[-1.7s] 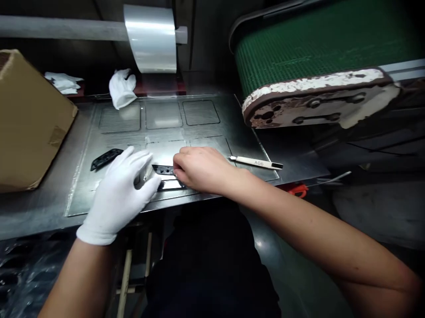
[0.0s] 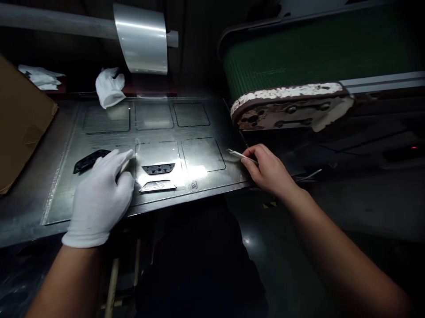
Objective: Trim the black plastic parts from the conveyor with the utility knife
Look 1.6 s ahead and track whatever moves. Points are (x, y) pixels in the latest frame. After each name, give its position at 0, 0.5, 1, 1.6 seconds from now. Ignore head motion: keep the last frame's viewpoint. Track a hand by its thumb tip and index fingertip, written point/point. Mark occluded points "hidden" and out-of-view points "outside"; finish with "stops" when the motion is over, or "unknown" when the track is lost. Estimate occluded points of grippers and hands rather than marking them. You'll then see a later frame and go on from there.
white utility knife: (250, 159) (161, 167) (159, 172) (225, 142)
left hand: (128, 169)/(136, 152) (134, 176)/(144, 160) (140, 177)/(149, 162) (138, 180)/(142, 164)
right hand: (246, 159)/(246, 157) (170, 173)/(163, 168) (164, 172)/(159, 171) (232, 147)/(224, 137)

